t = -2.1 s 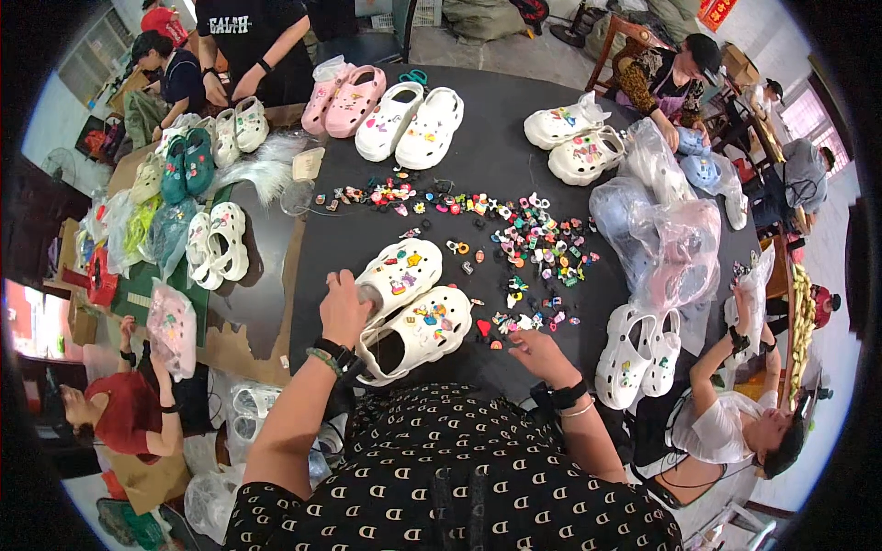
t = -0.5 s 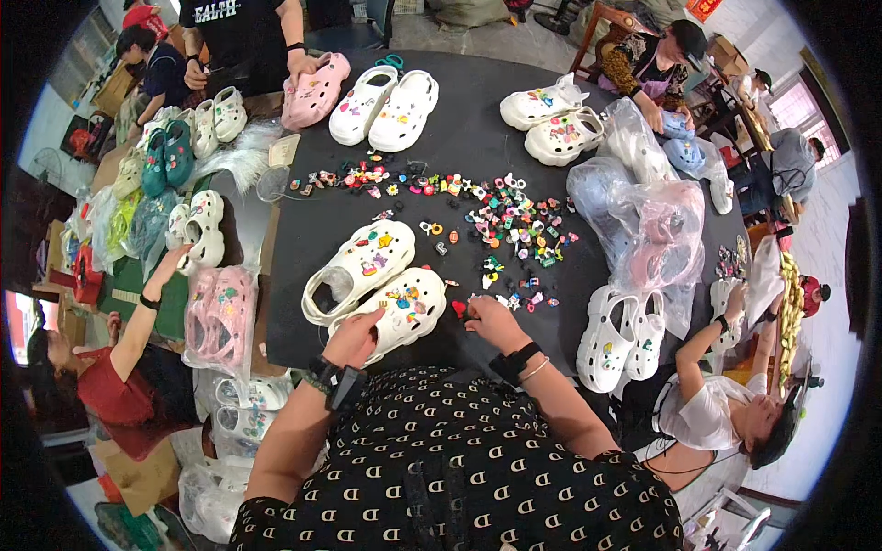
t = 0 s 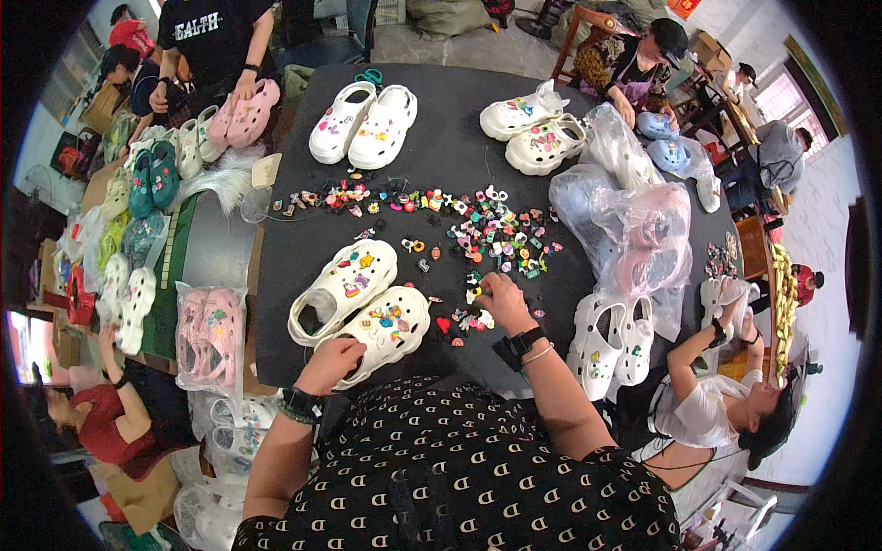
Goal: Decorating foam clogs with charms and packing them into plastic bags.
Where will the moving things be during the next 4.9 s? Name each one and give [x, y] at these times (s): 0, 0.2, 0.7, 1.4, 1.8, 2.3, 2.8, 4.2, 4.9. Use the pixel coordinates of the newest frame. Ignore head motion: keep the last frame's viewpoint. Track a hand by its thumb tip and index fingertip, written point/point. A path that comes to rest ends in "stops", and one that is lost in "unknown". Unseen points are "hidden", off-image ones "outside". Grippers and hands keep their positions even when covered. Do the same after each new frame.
small yellow charm: hidden hidden [480, 272] [389, 273] [383, 271] [387, 274] [379, 274] [381, 264] [387, 272]
left hand: [363, 345]/[365, 353] [345, 321]/[344, 323] [344, 295]/[335, 310] [354, 301]/[340, 307] [354, 300]/[340, 307] [354, 301]/[342, 309] [354, 297]/[342, 304] [360, 290]/[350, 293] [365, 299]/[356, 301]
right hand: [479, 300]/[486, 286] [471, 293]/[473, 268] [478, 279]/[480, 272] [398, 284]/[400, 278] [388, 286]/[392, 281] [384, 290]/[382, 241] [381, 286]/[376, 238] [388, 276]/[389, 268] [387, 284]/[391, 235]

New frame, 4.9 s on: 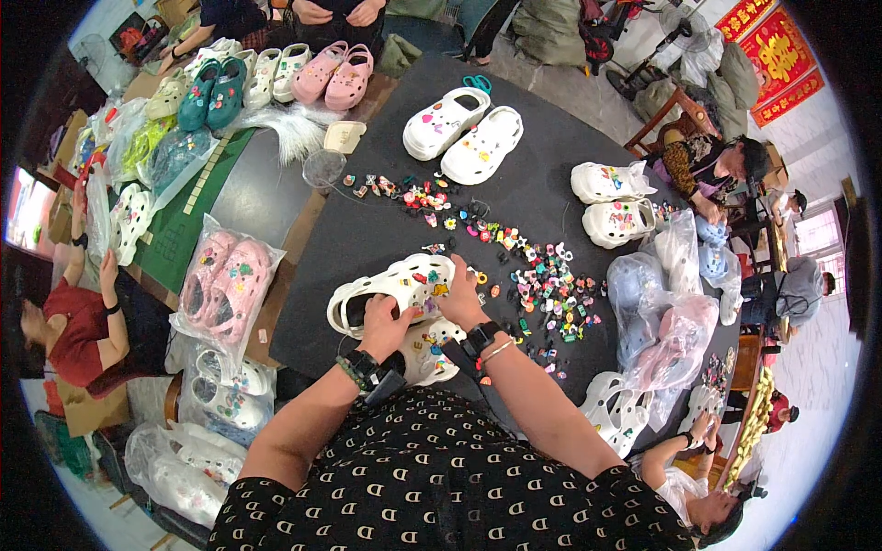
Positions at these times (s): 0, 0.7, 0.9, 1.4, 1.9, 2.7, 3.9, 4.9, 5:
white clog with colorful charms: [398, 289] [406, 289] [406, 294] [384, 300] [228, 203] hidden [186, 215] stops
white clog with colorful charms: [425, 353] [425, 353] [419, 353] [412, 349] [284, 222] [224, 192] stops
white clog with star charm: hidden hidden hidden hidden hidden [637, 411] [585, 406] [517, 329] [480, 317]
white clog with dark charms: hidden hidden hidden hidden hidden [592, 435] [570, 352] [461, 341] [427, 342]
left hand: [413, 311]/[402, 309] [404, 312]/[388, 305] [385, 342]/[368, 317] [366, 333]/[364, 326] [250, 241]/[237, 241] [247, 242]/[243, 233] [549, 383]/[579, 364] [474, 352]/[489, 301] [437, 343]/[442, 289]
right hand: [435, 301]/[455, 254] [468, 302]/[477, 283] [494, 329]/[505, 308] [498, 355]/[515, 319] [501, 358]/[514, 335] [498, 380]/[506, 371] [572, 417]/[596, 397] [512, 350]/[510, 335] [479, 335]/[473, 326]

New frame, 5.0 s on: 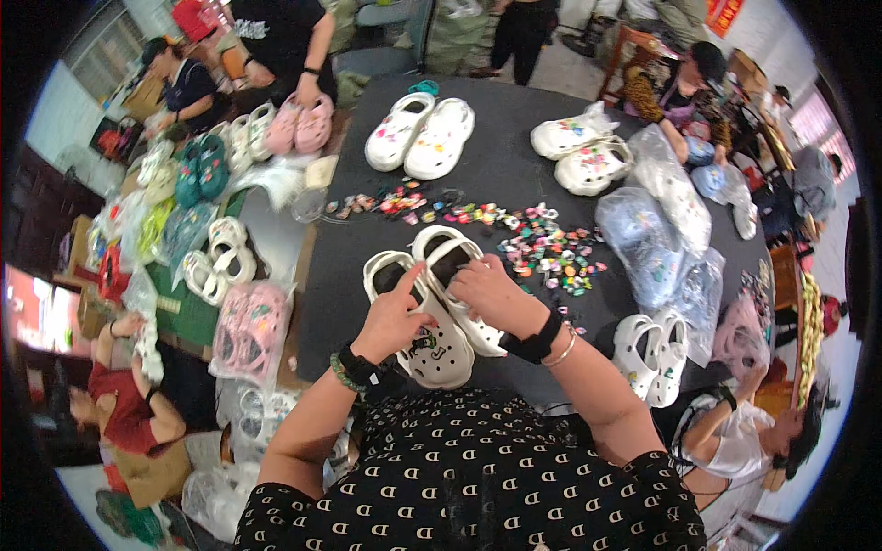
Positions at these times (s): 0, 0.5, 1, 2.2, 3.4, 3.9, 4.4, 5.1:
white clog with star charm: [462, 287] [377, 306] [395, 306] [404, 293] [403, 292] [402, 294] [397, 293] [392, 296]
white clog with dark charms: [422, 324] [378, 357] stops
small red charm: hidden hidden hidden hidden [512, 299] [454, 290] [407, 291] [412, 291]
left hand: [430, 322]/[422, 272] [373, 343]/[345, 305] [387, 309]/[374, 302] [396, 288]/[390, 300] [392, 292]/[384, 304] [397, 291]/[388, 302] [399, 296]/[387, 301] [407, 301]/[383, 294]
right hand: [470, 306]/[460, 298] [408, 320]/[391, 307] [494, 346]/[491, 334] [495, 359]/[495, 350] [511, 300]/[514, 294] [459, 296]/[459, 290] [414, 297]/[414, 291] [414, 298]/[418, 293]

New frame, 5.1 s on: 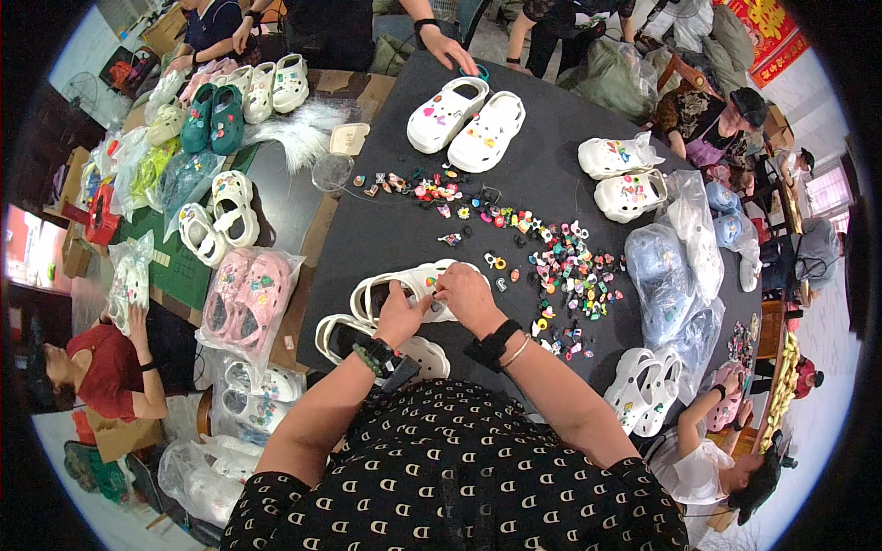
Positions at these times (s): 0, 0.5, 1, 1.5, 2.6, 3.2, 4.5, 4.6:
white clog with star charm: [416, 292] [419, 293] [421, 293] [419, 295] [423, 294] [421, 291] [212, 220] hidden
white clog with dark charms: [389, 353] [389, 353] [389, 353] [389, 353] [389, 353] [390, 353] [185, 214] hidden
left hand: [429, 298]/[403, 286] [433, 300]/[404, 285] [436, 296]/[414, 289] [435, 303]/[416, 295] [404, 316]/[395, 297] [368, 331]/[379, 316] [222, 223]/[215, 218] [205, 251]/[198, 238]
right hand: [439, 297]/[443, 293] [439, 299]/[443, 279] [442, 298]/[439, 269] [442, 302]/[441, 267] [477, 305]/[481, 286] [507, 346]/[510, 332] [517, 355]/[522, 341] [500, 347]/[507, 330]

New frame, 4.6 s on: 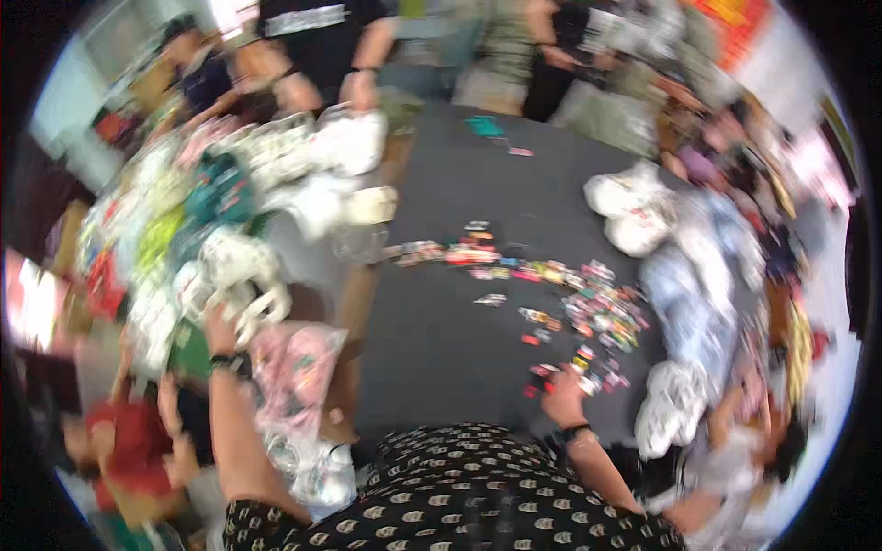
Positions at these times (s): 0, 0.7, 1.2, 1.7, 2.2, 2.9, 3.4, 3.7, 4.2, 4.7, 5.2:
white clog with green charm: [660, 408] [668, 400] [651, 409] [658, 413] [559, 324] [458, 343] stops
white clog with small charms: [688, 402] [702, 419] [692, 409] [698, 388] [604, 397] [514, 396] [508, 393] stops
left hand: [240, 317]/[231, 304] [407, 368]/[408, 353] [446, 383]/[444, 371] [452, 382]/[451, 370] [435, 383]/[435, 371] [417, 395]/[417, 384] [470, 403]/[469, 389] [470, 389]/[470, 385] [484, 384]/[491, 379] [506, 381]/[502, 380] [495, 379]/[496, 368]
right hand: [548, 391]/[552, 374] [667, 386]/[674, 377] [664, 402]/[684, 388] [678, 403]/[682, 394] [547, 364]/[544, 360] [454, 390]/[448, 382] [546, 422]/[554, 408] [540, 417]/[555, 399] [558, 394]/[562, 381] [575, 387]/[577, 381] [569, 388]/[576, 381]

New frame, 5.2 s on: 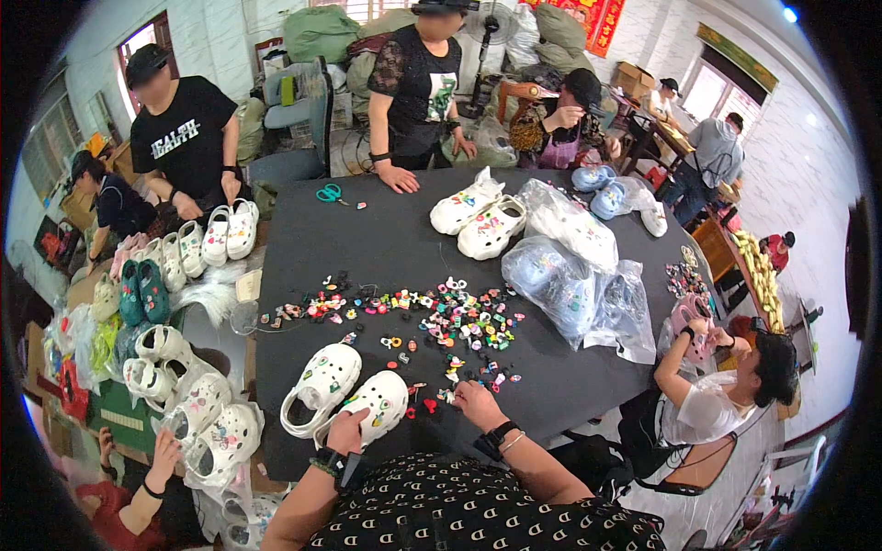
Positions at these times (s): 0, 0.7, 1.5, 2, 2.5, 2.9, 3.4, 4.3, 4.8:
small pale charm: [449, 397] [444, 395] [438, 392] [444, 395] [441, 385] [386, 407] [378, 402] hidden hidden
left hand: [368, 411]/[371, 402] [364, 412]/[367, 404] [362, 413]/[365, 410] [359, 412]/[362, 407] [368, 412]/[365, 401] [365, 411]/[367, 411] [378, 408]/[378, 402] [385, 403]/[384, 406] [370, 409]/[365, 409]
right hand: [455, 401]/[460, 392] [449, 400]/[451, 395] [439, 398]/[439, 392] [449, 399]/[450, 394] [445, 386]/[442, 382] [391, 409]/[388, 404] [380, 404]/[381, 399] [388, 405]/[380, 368] [372, 409]/[368, 376]

